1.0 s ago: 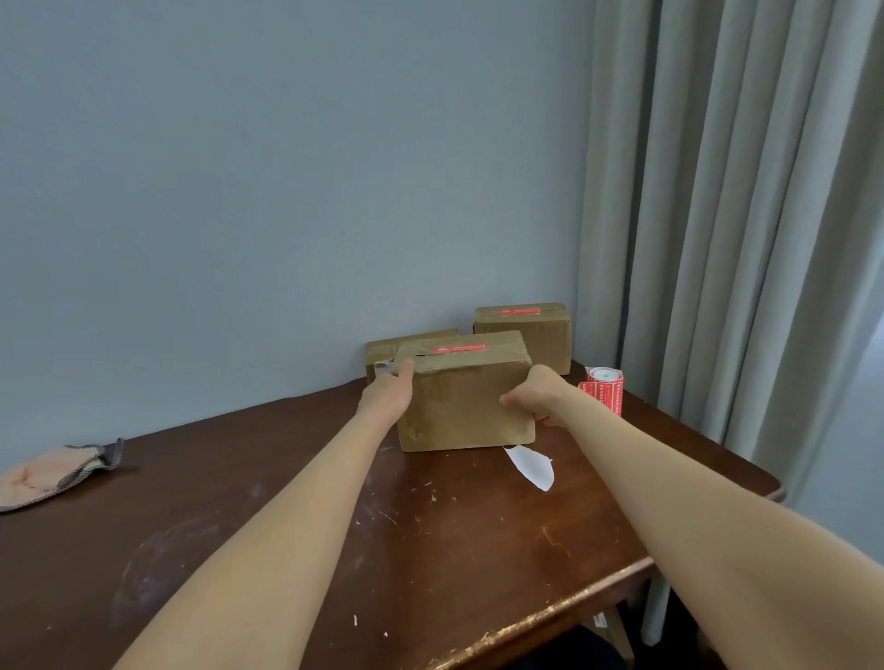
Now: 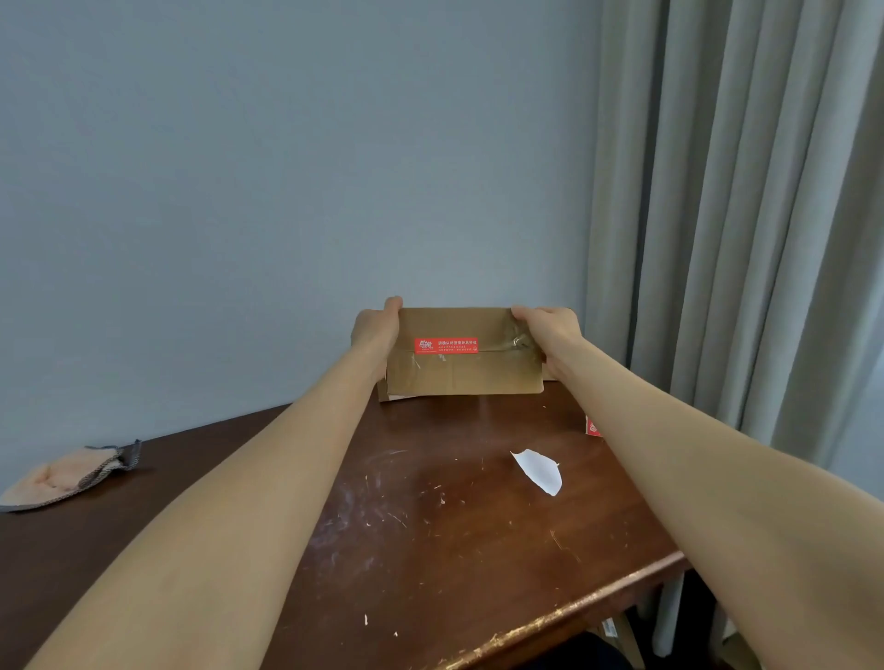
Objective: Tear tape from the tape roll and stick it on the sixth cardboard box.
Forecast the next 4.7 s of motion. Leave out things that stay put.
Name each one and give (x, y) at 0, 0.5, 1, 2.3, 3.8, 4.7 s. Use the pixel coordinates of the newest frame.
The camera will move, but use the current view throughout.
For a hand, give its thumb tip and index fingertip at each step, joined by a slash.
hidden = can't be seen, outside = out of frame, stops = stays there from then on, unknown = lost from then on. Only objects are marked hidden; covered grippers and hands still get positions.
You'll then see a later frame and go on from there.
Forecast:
large cardboard box with red tape: (464, 351) (451, 358) (369, 368) (307, 379) (288, 391) (288, 391)
left hand: (395, 299)/(398, 319) (387, 344)/(384, 330) (302, 346)/(295, 350) (233, 366)/(229, 371) (394, 357)/(382, 349) (370, 321)/(381, 332)
right hand: (505, 312)/(511, 324) (504, 356)/(512, 344) (426, 384)/(428, 365) (353, 374)/(358, 360) (457, 372)/(468, 357) (468, 330)/(471, 319)

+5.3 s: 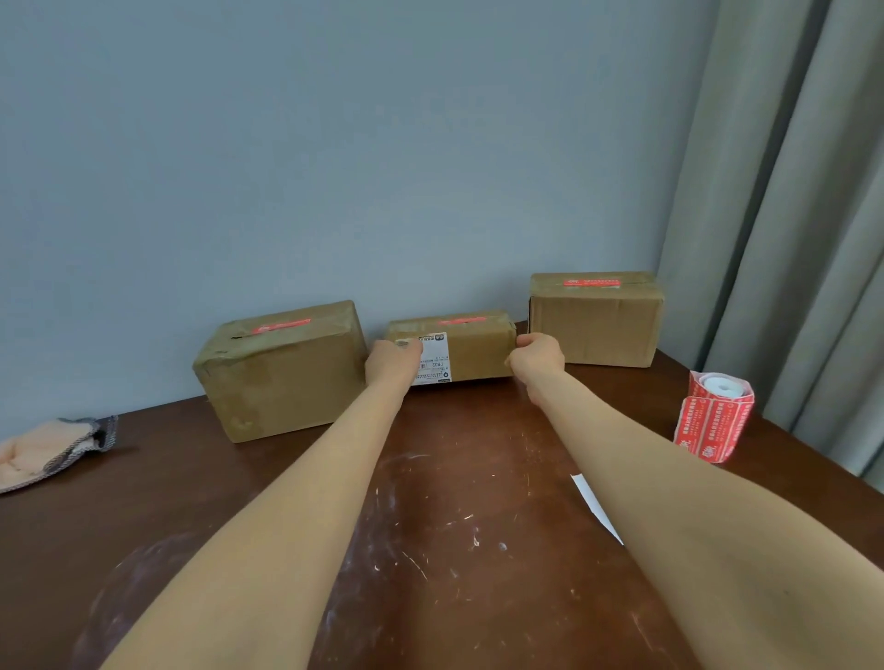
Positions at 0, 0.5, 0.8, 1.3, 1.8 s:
medium cardboard box with red tape: (595, 319) (595, 319) (597, 314) (597, 288) (588, 322)
left hand: (415, 342)/(398, 351) (531, 307)/(526, 307) (559, 308)/(538, 304) (554, 256)/(538, 257) (554, 323)/(529, 316)
right hand: (520, 363)/(522, 337) (639, 310)/(658, 298) (646, 310)/(641, 307) (671, 272)/(665, 253) (641, 333)/(640, 320)

